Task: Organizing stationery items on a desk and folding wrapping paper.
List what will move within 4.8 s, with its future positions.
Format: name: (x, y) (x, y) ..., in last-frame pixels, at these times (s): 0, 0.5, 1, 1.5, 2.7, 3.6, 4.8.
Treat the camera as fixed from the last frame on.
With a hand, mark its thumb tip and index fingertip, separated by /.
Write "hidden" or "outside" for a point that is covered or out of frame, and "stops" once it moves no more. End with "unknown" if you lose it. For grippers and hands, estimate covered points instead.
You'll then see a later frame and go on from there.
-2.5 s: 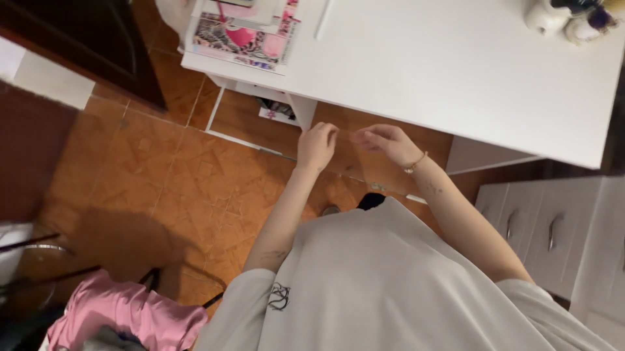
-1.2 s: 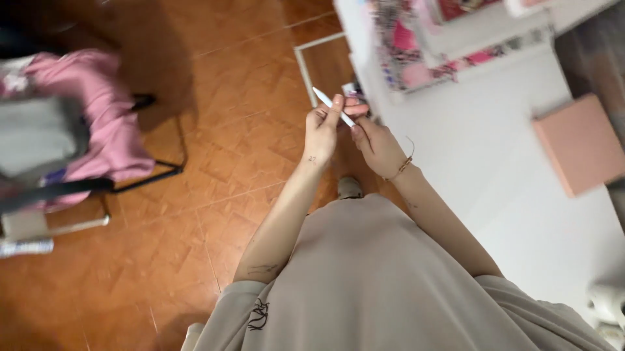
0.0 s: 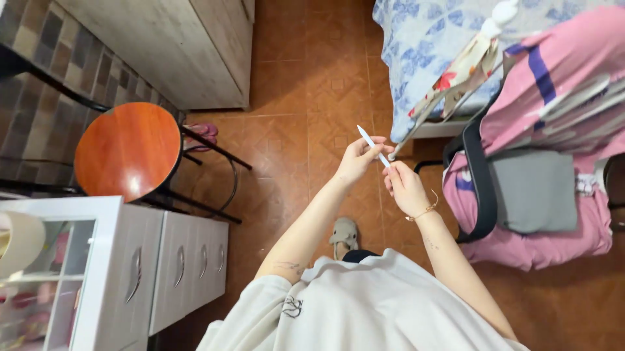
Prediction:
white stylus pen: (374, 147) (367, 31) outside outside outside (354, 8) outside
left hand: (377, 143)/(385, 140) (364, 28)/(372, 33) outside/(370, 5) outside/(363, 4) (339, 43)/(343, 43) (333, 62)/(337, 61) (320, 52)/(323, 50)
right hand: (390, 169)/(385, 177) (385, 47)/(381, 53) (391, 7)/(392, 5) (387, 9)/(387, 6) (406, 2)/outside (365, 17)/(366, 7) outside

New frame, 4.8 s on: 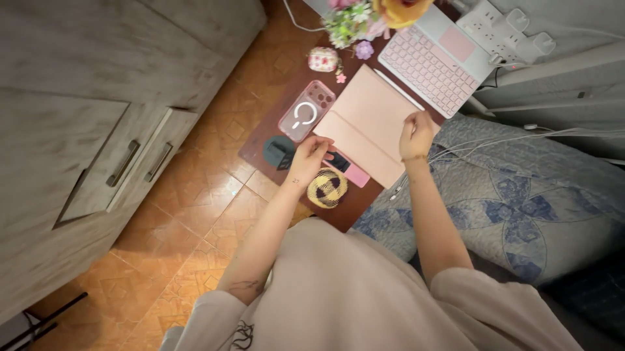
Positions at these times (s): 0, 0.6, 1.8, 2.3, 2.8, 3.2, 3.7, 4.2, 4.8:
left hand: (326, 143)/(331, 142) (201, 202)/(203, 194) (72, 171)/(72, 170) outside outside outside outside outside outside
right hand: (409, 119)/(408, 121) (177, 154)/(176, 155) (54, 169)/(69, 169) outside outside outside outside outside outside

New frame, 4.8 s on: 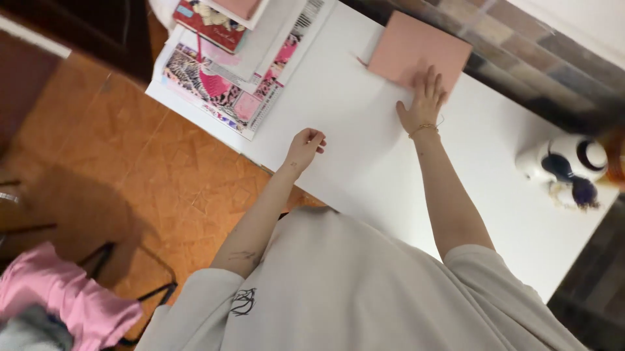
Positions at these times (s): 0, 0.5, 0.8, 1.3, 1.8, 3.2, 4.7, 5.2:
plain pink notebook: (419, 55) (416, 79) (409, 123) (392, 126) (392, 126) hidden hidden hidden
red Frida Kahlo notebook: (212, 21) (212, 21) (224, 28) (241, 35) (263, 67) (426, 118) outside outside
left hand: (320, 134)/(323, 138) (263, 82)/(256, 70) (272, 67)/(252, 33) (272, 58)/(271, 39) (259, 107)/(269, 94) (411, 105)/(410, 74) outside outside
right hand: (398, 105)/(416, 74) (391, 113)/(417, 86) (390, 154)/(415, 131) (355, 145)/(362, 139) (303, 98)/(309, 112) (396, 140)/(393, 145) outside outside

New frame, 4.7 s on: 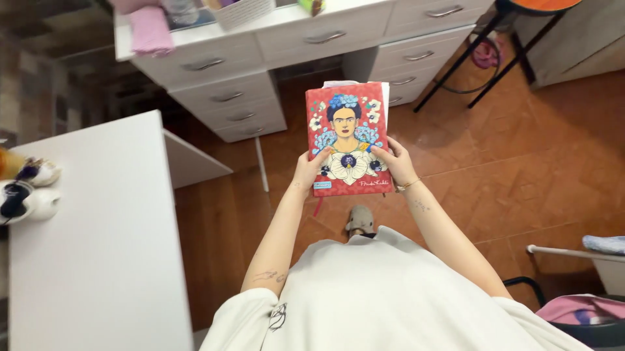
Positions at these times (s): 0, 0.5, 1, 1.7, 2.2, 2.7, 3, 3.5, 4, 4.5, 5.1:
red Frida Kahlo notebook: (348, 138) (406, 51) outside outside outside stops
holographic pencil case: (312, 6) (312, 6) outside outside outside outside outside outside outside hidden hidden
left hand: (328, 149)/(330, 150) (371, 63)/(378, 72) (326, 3)/outside outside outside outside outside outside (285, 97)/(286, 110) (296, 277)/(301, 275) outside/(257, 348)
right hand: (373, 148)/(374, 135) (426, 66)/(426, 52) outside outside outside outside outside outside (282, 95)/(281, 99) (295, 269)/(295, 268) (200, 322)/(194, 325)

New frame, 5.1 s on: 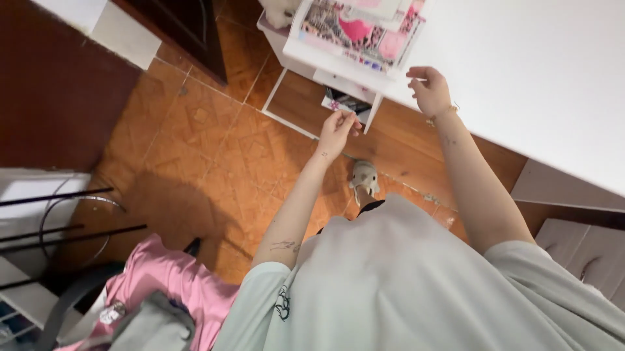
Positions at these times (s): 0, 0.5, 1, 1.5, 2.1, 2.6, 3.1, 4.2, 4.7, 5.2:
stack of white sheets with pink lip prints: (376, 8) outside outside outside (441, 47) (485, 330) outside outside outside outside
left hand: (353, 114)/(355, 119) (352, 34)/(354, 42) (345, 13)/(346, 21) (344, 11)/(345, 20) (384, 29)/(391, 44) (460, 269)/(462, 270) outside outside outside outside
right hand: (411, 80)/(409, 72) (406, 26)/(420, 15) (401, 10)/outside outside (437, 117)/(454, 110) (435, 350)/(449, 350) outside outside outside outside

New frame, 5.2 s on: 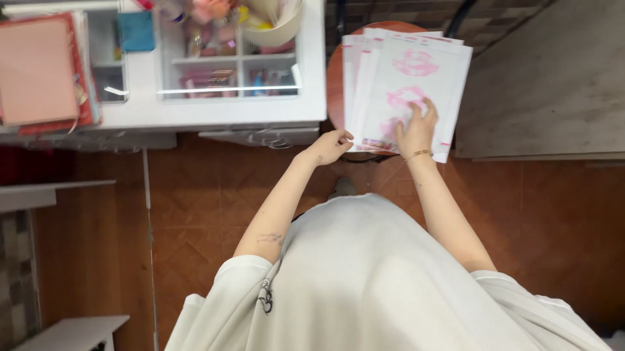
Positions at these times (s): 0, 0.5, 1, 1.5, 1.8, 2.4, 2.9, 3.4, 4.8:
stack of white sheets with pink lip prints: (405, 96) (385, 79) stops
pink collage sheet with 8-ball print: outside outside outside outside outside outside outside (87, 345) (477, 188)
left hand: (349, 144)/(348, 136) (149, 231)/(152, 232) outside outside outside outside outside outside/(84, 343) (360, 180)/(363, 177)
right hand: (400, 122)/(411, 103) (153, 223)/(158, 234) outside outside outside outside outside (156, 340)/(148, 313) (492, 202)/(518, 185)

